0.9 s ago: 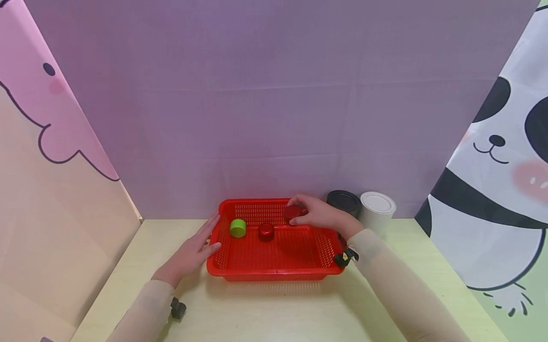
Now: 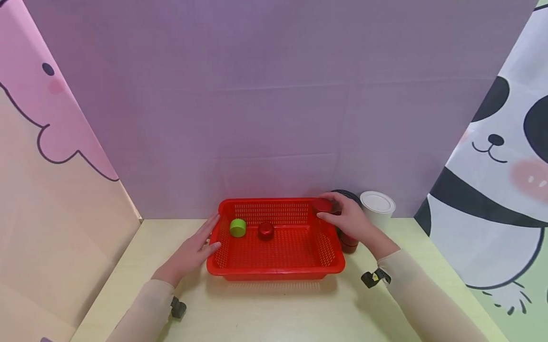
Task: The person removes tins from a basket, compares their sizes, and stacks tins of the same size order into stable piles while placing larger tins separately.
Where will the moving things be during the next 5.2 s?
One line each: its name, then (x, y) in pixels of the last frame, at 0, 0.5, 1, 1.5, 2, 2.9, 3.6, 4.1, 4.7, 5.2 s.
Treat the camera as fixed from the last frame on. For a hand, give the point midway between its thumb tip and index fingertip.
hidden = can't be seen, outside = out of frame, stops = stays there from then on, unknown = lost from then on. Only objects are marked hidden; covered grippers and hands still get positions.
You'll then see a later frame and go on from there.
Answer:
small red tin: (322, 207) (337, 208) (342, 210) (350, 215) (354, 220) (354, 225) (353, 226) (354, 220) stops
right hand: (327, 205) (341, 206) (348, 208) (356, 212) (359, 217) (360, 221) (359, 222) (364, 212) (320, 212) (293, 211)

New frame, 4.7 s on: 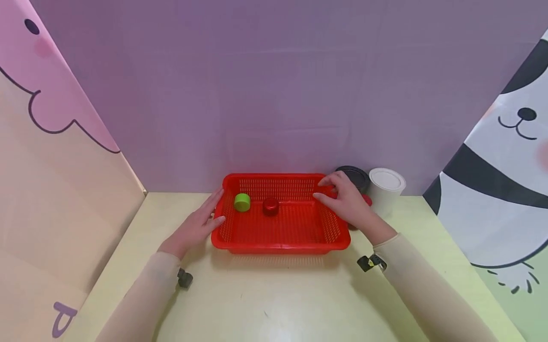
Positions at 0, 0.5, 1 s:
right hand: (326, 191) (299, 190) (287, 188)

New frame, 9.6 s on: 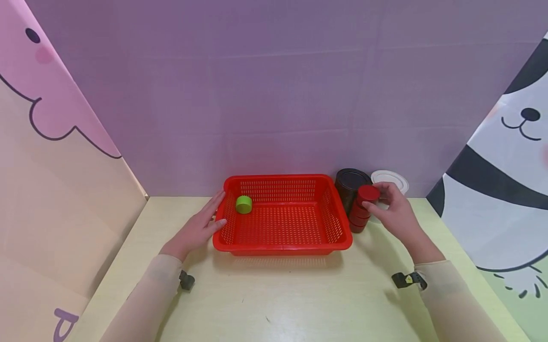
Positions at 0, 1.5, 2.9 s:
right hand: (376, 193) (375, 196) (337, 185)

